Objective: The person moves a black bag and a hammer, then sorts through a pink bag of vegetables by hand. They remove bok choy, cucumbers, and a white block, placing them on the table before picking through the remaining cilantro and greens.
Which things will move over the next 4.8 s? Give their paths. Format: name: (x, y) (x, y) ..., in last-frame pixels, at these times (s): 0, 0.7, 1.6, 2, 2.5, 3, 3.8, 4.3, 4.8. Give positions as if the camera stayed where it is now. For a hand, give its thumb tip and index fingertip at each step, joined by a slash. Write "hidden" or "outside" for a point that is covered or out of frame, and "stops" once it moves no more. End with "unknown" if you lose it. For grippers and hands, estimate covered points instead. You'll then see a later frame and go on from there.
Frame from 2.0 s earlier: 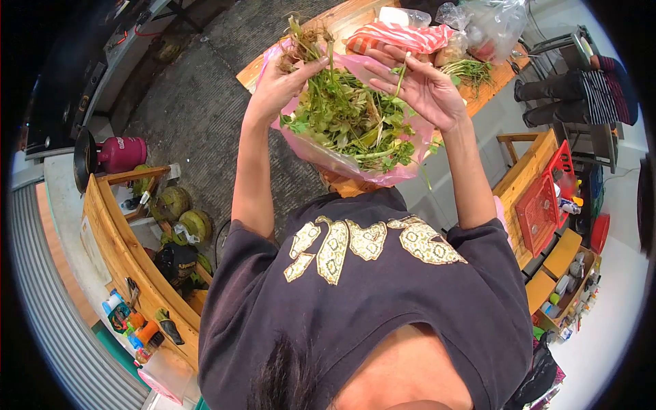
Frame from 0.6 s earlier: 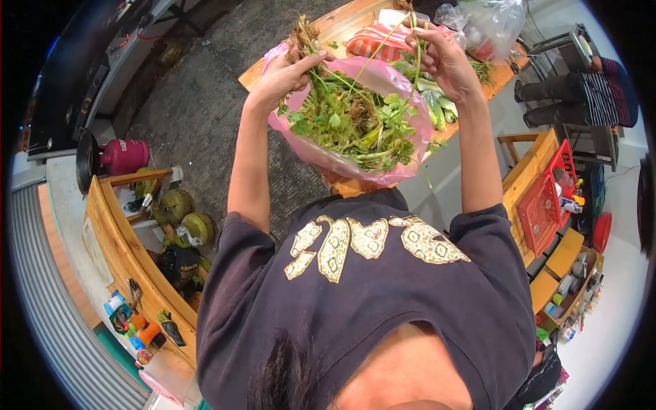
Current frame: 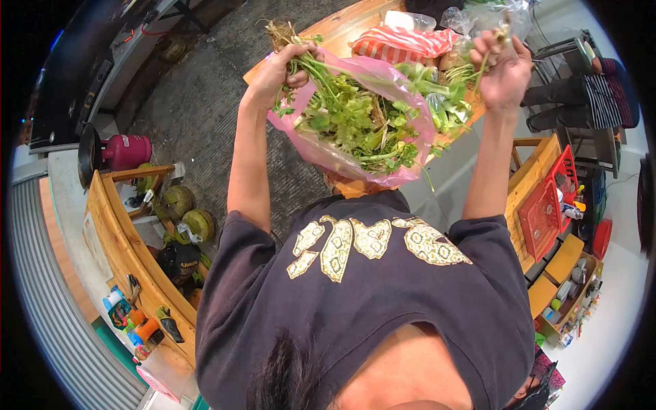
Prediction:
bunch of cilantro with roots: (302, 61) (317, 67) (293, 57) (288, 63) (293, 71) (332, 70) (310, 69) (310, 68) (345, 83)
small bunch of long cilantro stalks: (482, 59) (357, 60) (420, 73) (420, 73) (430, 77) (418, 76) hidden hidden hidden
left hand: (305, 45)/(317, 53) (316, 64)/(331, 65) (296, 38)/(310, 53) (290, 39)/(294, 63) (306, 51)/(301, 66) (348, 63)/(339, 57) (324, 62)/(310, 60) (330, 62)/(333, 61) (361, 74)/(360, 71)
right hand: (509, 39)/(496, 37) (337, 77)/(355, 60) (428, 71)/(424, 52) (423, 69)/(423, 51) (435, 66)/(444, 50) (437, 67)/(438, 51) (360, 146)/(350, 118) (403, 72)/(379, 65) (424, 63)/(392, 51)

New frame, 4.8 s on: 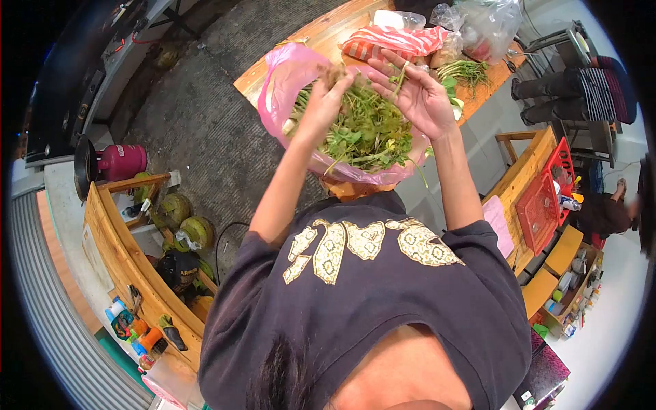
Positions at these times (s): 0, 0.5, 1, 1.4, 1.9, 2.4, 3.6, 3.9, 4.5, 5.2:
thin cilantro sprig: (398, 84) (446, 95) (481, 87) (470, 83) hidden hidden hidden hidden hidden hidden
leafy cilantro sprig: hidden hidden hidden hidden hidden hidden hidden hidden (340, 110) (397, 88)
left hand: (350, 77)/(350, 74) (317, 108)/(321, 107) (314, 128)/(315, 121) (318, 124)/(313, 116) (322, 122)/(323, 121) (313, 143)/(307, 122) (281, 134)/(275, 113) (279, 127)/(276, 109) (272, 126)/(268, 108) (318, 117)/(313, 105)
right hand: (413, 64)/(380, 53) (464, 74)/(452, 64) (481, 92)/(484, 91) (472, 92)/(470, 90) (485, 69)/(477, 65) (361, 122)/(358, 113) (335, 151)/(329, 145) (341, 147)/(335, 141) (337, 114)/(336, 109) (383, 73)/(368, 70)

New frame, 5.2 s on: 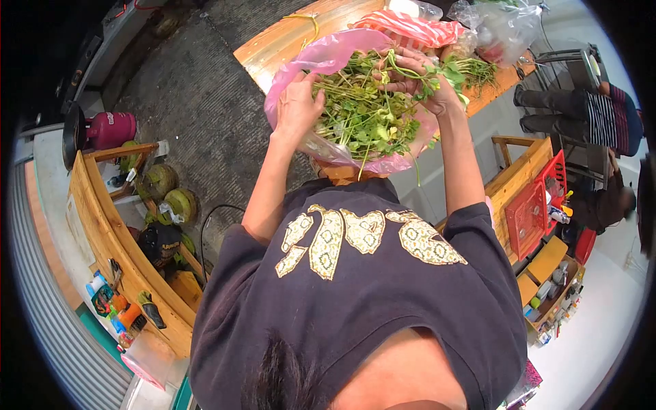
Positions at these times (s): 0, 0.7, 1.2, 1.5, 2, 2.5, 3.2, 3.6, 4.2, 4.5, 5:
leafy cilantro sprig: (410, 74) (388, 97) (374, 101) (370, 97) (368, 92) (370, 100) (384, 102) (377, 86) (522, 82) (498, 72) (483, 76)
left hand: (321, 94)/(317, 81) (363, 81)/(359, 72) (361, 84)/(357, 84) (362, 88)/(362, 87) (356, 94)/(354, 94) (363, 100)/(362, 103) (371, 95)/(370, 106) (370, 82)/(373, 89) (338, 114)/(332, 115) (334, 114)/(317, 113) (330, 120)/(318, 121)
right hand: (399, 57)/(381, 52) (375, 77)/(361, 70) (375, 78)/(366, 79) (371, 81)/(362, 85) (371, 81)/(361, 84) (376, 105)/(365, 95) (392, 112)/(393, 102) (385, 87)/(385, 89) (532, 73)/(529, 67) (502, 69)/(503, 70) (484, 81)/(494, 86)

